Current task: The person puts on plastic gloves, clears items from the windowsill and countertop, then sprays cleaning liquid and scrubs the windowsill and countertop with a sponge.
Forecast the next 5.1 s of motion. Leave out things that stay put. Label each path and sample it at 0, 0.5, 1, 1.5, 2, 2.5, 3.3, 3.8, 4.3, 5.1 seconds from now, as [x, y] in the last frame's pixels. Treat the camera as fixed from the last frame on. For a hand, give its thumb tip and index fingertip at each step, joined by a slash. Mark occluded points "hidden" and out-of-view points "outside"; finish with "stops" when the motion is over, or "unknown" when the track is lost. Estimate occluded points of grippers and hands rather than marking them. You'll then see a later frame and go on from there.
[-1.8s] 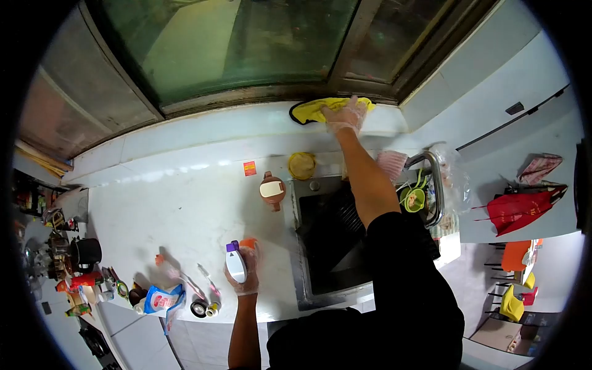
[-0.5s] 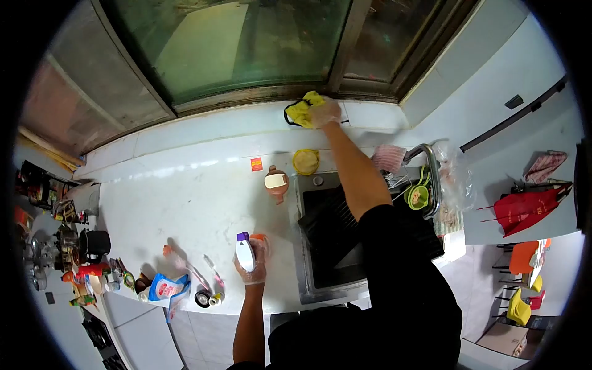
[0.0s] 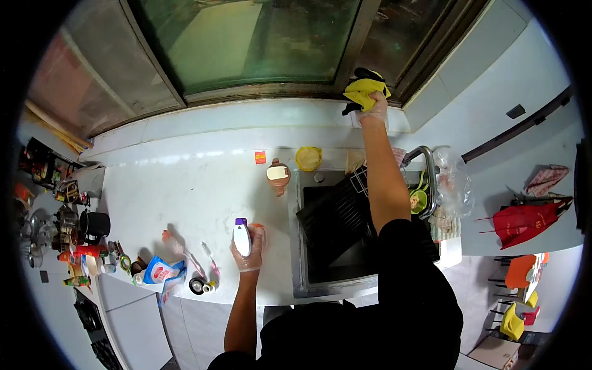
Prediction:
yellow and dark gray cleaning cloth: [365, 90] [379, 144] [379, 193] [382, 224] [404, 333] [421, 369] outside [455, 356] [451, 339] [456, 327]
thin pale strip of debris: hidden hidden hidden [362, 183] [407, 293] [431, 321] [446, 339] hidden hidden hidden
left hand: [262, 232]/[251, 228] [310, 226]/[308, 219] [325, 113]/[326, 111] [351, 159]/[351, 160] [397, 311]/[397, 308] [424, 341]/[422, 338] [442, 341]/[444, 339] [448, 327]/[449, 322] [453, 339]/[451, 336] [452, 333]/[454, 331]
right hand: [370, 93]/[369, 83] [389, 151]/[386, 133] [387, 200]/[382, 184] [388, 232]/[383, 214] [405, 342]/[409, 325] outside/[426, 366] outside/[447, 369] [456, 359]/[455, 354] [450, 340]/[450, 337] [451, 335]/[445, 330]

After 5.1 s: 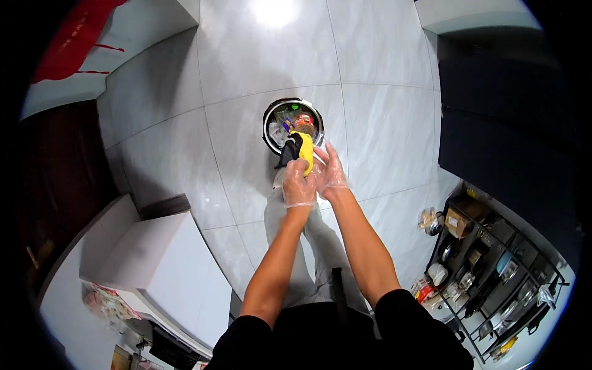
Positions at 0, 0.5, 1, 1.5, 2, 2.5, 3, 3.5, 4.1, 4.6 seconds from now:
yellow and dark gray cleaning cloth: [297, 151] [314, 175] [286, 348] outside outside outside outside outside outside outside
left hand: [312, 169]/[306, 166] [317, 189]/[312, 196] [286, 348]/[280, 360] outside outside outside outside outside outside outside
right hand: [329, 144]/[313, 150] [353, 169]/[335, 173] [294, 319]/[260, 298] outside outside outside outside outside outside outside

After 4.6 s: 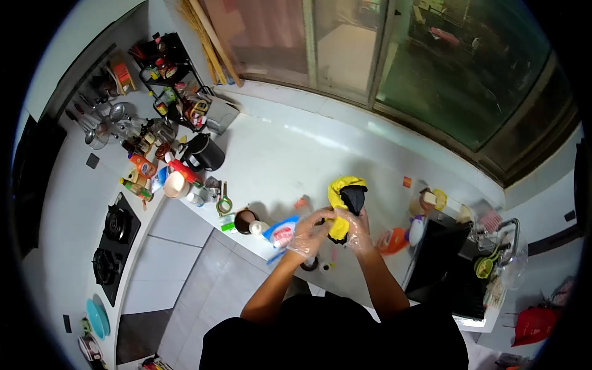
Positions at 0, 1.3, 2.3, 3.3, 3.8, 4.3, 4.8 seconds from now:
yellow and dark gray cleaning cloth: [347, 203] [293, 92] [316, 99] [288, 159] [257, 119] [246, 81] [271, 85]
left hand: [329, 225]/[332, 216] [249, 156]/[252, 155] [245, 158]/[249, 156] [259, 170]/[261, 158] [253, 117]/[258, 115] [255, 149]/[258, 146] [254, 157]/[257, 155]
right hand: [339, 209]/[341, 197] [297, 99]/[299, 93] [312, 110]/[317, 107] [286, 163]/[290, 159] [253, 120]/[258, 115] [244, 89]/[246, 81] [271, 88]/[273, 88]

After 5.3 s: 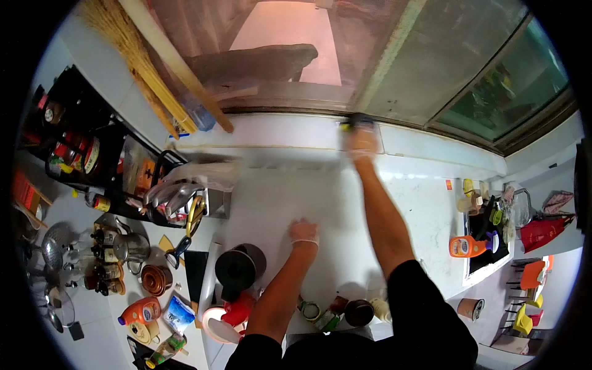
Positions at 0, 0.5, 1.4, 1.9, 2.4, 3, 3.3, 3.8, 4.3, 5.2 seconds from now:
yellow and dark gray cleaning cloth: [358, 123] [384, 134] [373, 130] [402, 174] [431, 238] [445, 269] [385, 263] [327, 247] stops
orange spray bottle: [469, 246] [469, 246] [469, 246] [469, 246] [469, 246] [473, 247] [471, 239] [353, 200] [335, 192] [348, 207]
left hand: [310, 229]/[306, 228] [305, 229]/[306, 229] [307, 230]/[305, 229] [325, 238]/[313, 229] [435, 235]/[432, 231] [451, 264]/[447, 255] [387, 259]/[385, 246] [332, 249]/[314, 236] stops
right hand: [350, 134]/[358, 131] [383, 146]/[388, 136] [375, 141]/[377, 136] [401, 185]/[408, 172] [456, 264]/[465, 253] [492, 239]/[498, 226] [485, 229]/[487, 219] [320, 168]/[323, 156] [300, 154]/[308, 150] [314, 173]/[322, 166]

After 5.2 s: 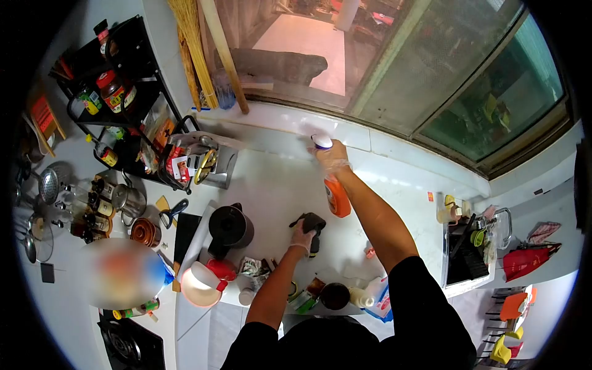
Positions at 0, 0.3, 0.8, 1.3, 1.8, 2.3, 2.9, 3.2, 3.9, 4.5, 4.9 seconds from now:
yellow and dark gray cleaning cloth: [313, 228] [312, 227] [312, 228] [312, 229] [311, 229] [343, 223] [432, 246] [437, 248] [455, 243] [456, 248] [452, 247]
orange spray bottle: [335, 191] [339, 195] [369, 203] [383, 213] [389, 207] [410, 213] [432, 213] [437, 216] [472, 213] [472, 218] [474, 219]
left hand: [315, 230]/[302, 219] [316, 231]/[304, 219] [315, 229]/[302, 216] [315, 231]/[301, 217] [313, 231]/[299, 217] [345, 221]/[337, 205] [430, 250]/[432, 237] [437, 251]/[437, 238] [455, 246]/[454, 236] [457, 249]/[456, 239] [452, 249]/[451, 239]
right hand: [310, 149]/[317, 146] [326, 151]/[332, 151] [367, 162]/[371, 163] [387, 170]/[390, 171] [384, 182]/[390, 170] [419, 186]/[423, 181] [445, 189]/[448, 182] [452, 185]/[451, 182] [491, 188]/[488, 187] [483, 190]/[482, 191] [485, 190]/[484, 192]

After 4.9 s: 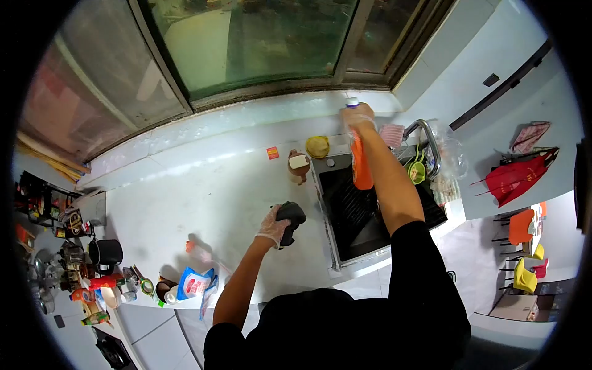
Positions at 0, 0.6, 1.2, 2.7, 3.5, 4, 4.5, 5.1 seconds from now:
yellow and dark gray cleaning cloth: [290, 220] [294, 220] [257, 237] [262, 274] [256, 290] [248, 330] [221, 361] [177, 358]
orange spray bottle: [360, 157] [371, 150] [337, 210] [214, 252] stops
oil jug with brown lid and handle: [298, 166] [298, 166] [298, 166] [297, 166] [263, 220] [247, 253] [200, 334] [144, 299]
left hand: [288, 223]/[287, 208] [293, 221]/[292, 210] [257, 237]/[253, 223] [262, 279]/[255, 262] [255, 297]/[247, 280] [250, 338]/[238, 324] [221, 362]/[211, 356] [175, 359]/[170, 354]
right hand: [342, 110]/[350, 113] [375, 102]/[377, 106] [322, 185]/[325, 170] [296, 187]/[308, 186] [283, 234]/[279, 227] [270, 279]/[260, 272] [214, 345]/[206, 339] [144, 311]/[142, 304]

